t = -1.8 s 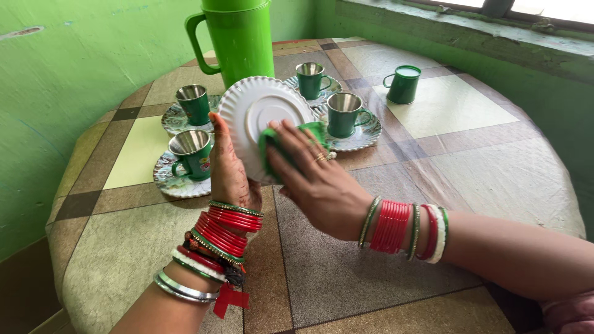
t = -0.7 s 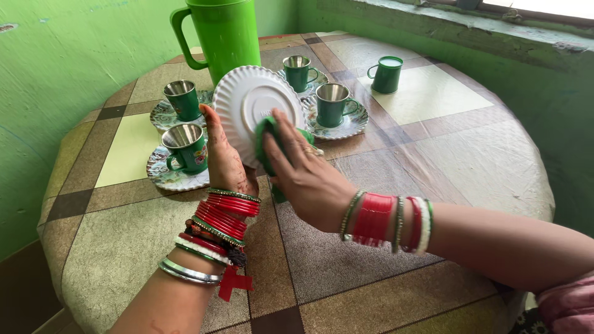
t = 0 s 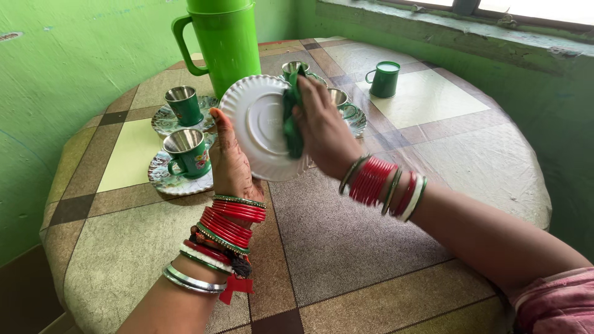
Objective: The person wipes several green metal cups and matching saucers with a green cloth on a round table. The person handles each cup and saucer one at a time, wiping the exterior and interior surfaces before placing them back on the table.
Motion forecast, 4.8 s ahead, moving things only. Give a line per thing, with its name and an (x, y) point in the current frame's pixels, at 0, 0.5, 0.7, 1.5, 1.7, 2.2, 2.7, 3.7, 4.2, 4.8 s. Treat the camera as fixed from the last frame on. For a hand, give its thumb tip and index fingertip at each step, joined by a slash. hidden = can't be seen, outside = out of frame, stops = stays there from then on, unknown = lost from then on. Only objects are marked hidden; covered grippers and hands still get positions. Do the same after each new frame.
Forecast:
fluted floral saucer: (268, 127) (292, 131) (291, 134) (286, 113) (295, 130) (287, 163) (282, 166) (296, 167) (263, 134) (263, 129)
green cloth: (293, 116) (269, 144) (293, 103) (350, 97) (352, 103) (299, 148) (268, 152) (282, 137) (294, 166) (297, 133)
left hand: (212, 114)/(234, 104) (219, 111)/(260, 101) (233, 110)/(271, 106) (218, 110)/(263, 121) (247, 128)/(273, 129) (247, 127)/(258, 120) (240, 126)/(250, 124) (251, 129)/(265, 132) (212, 115)/(221, 113) (229, 117)/(248, 120)
right hand: (296, 106)/(298, 78) (253, 136)/(241, 106) (293, 87)/(286, 72) (359, 73)/(345, 77) (360, 77)/(338, 70) (282, 142)/(279, 123) (279, 167)/(255, 143) (283, 150)/(276, 137) (287, 193)/(281, 163) (290, 138)/(286, 129)

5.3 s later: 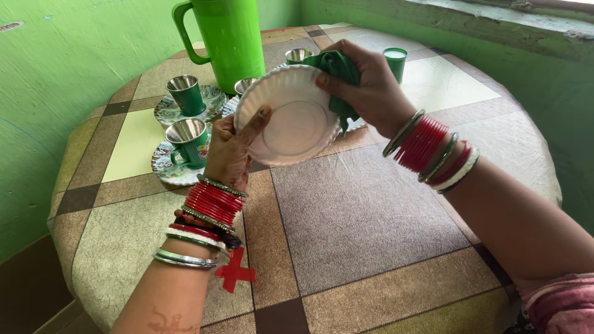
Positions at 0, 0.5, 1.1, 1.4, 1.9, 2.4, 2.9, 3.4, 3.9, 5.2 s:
fluted floral saucer: (288, 115) (289, 115) (262, 111) (284, 130) (278, 121) (273, 112) (286, 161) (294, 170) (300, 204) (300, 204)
green cloth: (338, 82) (265, 133) (277, 119) (264, 122) (329, 111) (340, 87) (352, 110) (397, 98) (412, 71) (369, 186)
green metal cup: (394, 64) (394, 64) (394, 64) (394, 64) (394, 64) (394, 64) (394, 64) (394, 64) (393, 70) (333, 176)
left hand: (260, 117)/(270, 116) (228, 108)/(264, 96) (220, 108)/(253, 92) (236, 115)/(270, 99) (222, 113)/(248, 99) (223, 118)/(267, 129) (251, 145)/(258, 133) (254, 163)/(247, 150) (301, 161)/(272, 166) (355, 183)/(299, 87)
right hand: (319, 83)/(321, 67) (264, 157)/(251, 122) (276, 146)/(281, 98) (267, 139)/(252, 99) (323, 86)/(315, 81) (358, 63)/(342, 51) (333, 114)/(329, 106) (370, 101)/(381, 99) (401, 78)/(403, 58) (343, 149)/(319, 138)

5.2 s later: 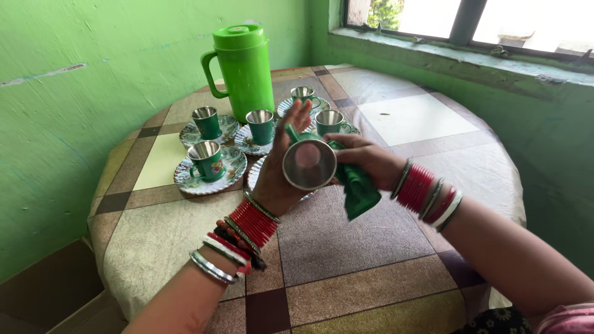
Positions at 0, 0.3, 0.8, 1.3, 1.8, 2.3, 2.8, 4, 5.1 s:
green cloth: (355, 186) (341, 196) (301, 176) (310, 193) (291, 173) (326, 188) (311, 170) (372, 162) (412, 175)
green metal cup: (308, 162) (290, 161) (293, 179) (289, 164) (271, 157) (278, 160) (280, 159) (284, 161) (278, 165)
left hand: (338, 180)/(295, 99) (326, 180)/(286, 122) (308, 201)/(299, 147) (299, 178)/(290, 136) (279, 146)/(265, 141) (278, 155)/(262, 151) (279, 151)/(277, 160) (304, 167)/(268, 140) (251, 165)/(240, 146)
right hand: (333, 153)/(314, 143) (328, 150)/(322, 137) (306, 191)/(300, 188) (309, 163)/(298, 156) (296, 164)/(297, 145) (319, 158)/(316, 155) (303, 161)/(306, 145) (359, 149)/(362, 137) (300, 180)/(291, 153)

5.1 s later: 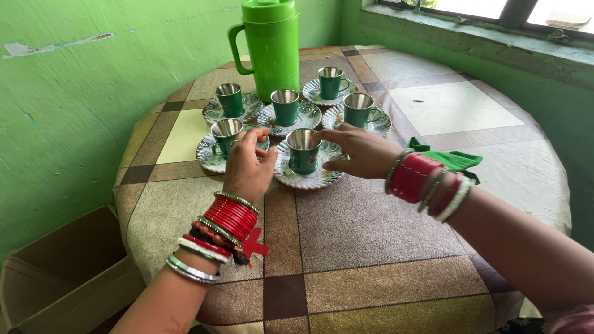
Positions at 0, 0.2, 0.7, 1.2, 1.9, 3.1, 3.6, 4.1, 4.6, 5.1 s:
left hand: (276, 150)/(265, 131) (270, 157)/(263, 146) (278, 155)/(265, 150) (292, 95)/(276, 70) (289, 98)/(272, 73) (290, 102)/(274, 75) (291, 102)/(273, 77) (289, 103)/(271, 77) (287, 105)/(266, 76) (285, 107)/(264, 80)
right hand: (325, 167)/(316, 140) (315, 156)/(313, 150) (334, 127)/(306, 123) (295, 99)/(293, 70) (297, 102)/(301, 72) (296, 101)/(305, 72) (297, 100)/(306, 72) (298, 101)/(308, 70) (304, 103)/(312, 73) (307, 101)/(315, 73)

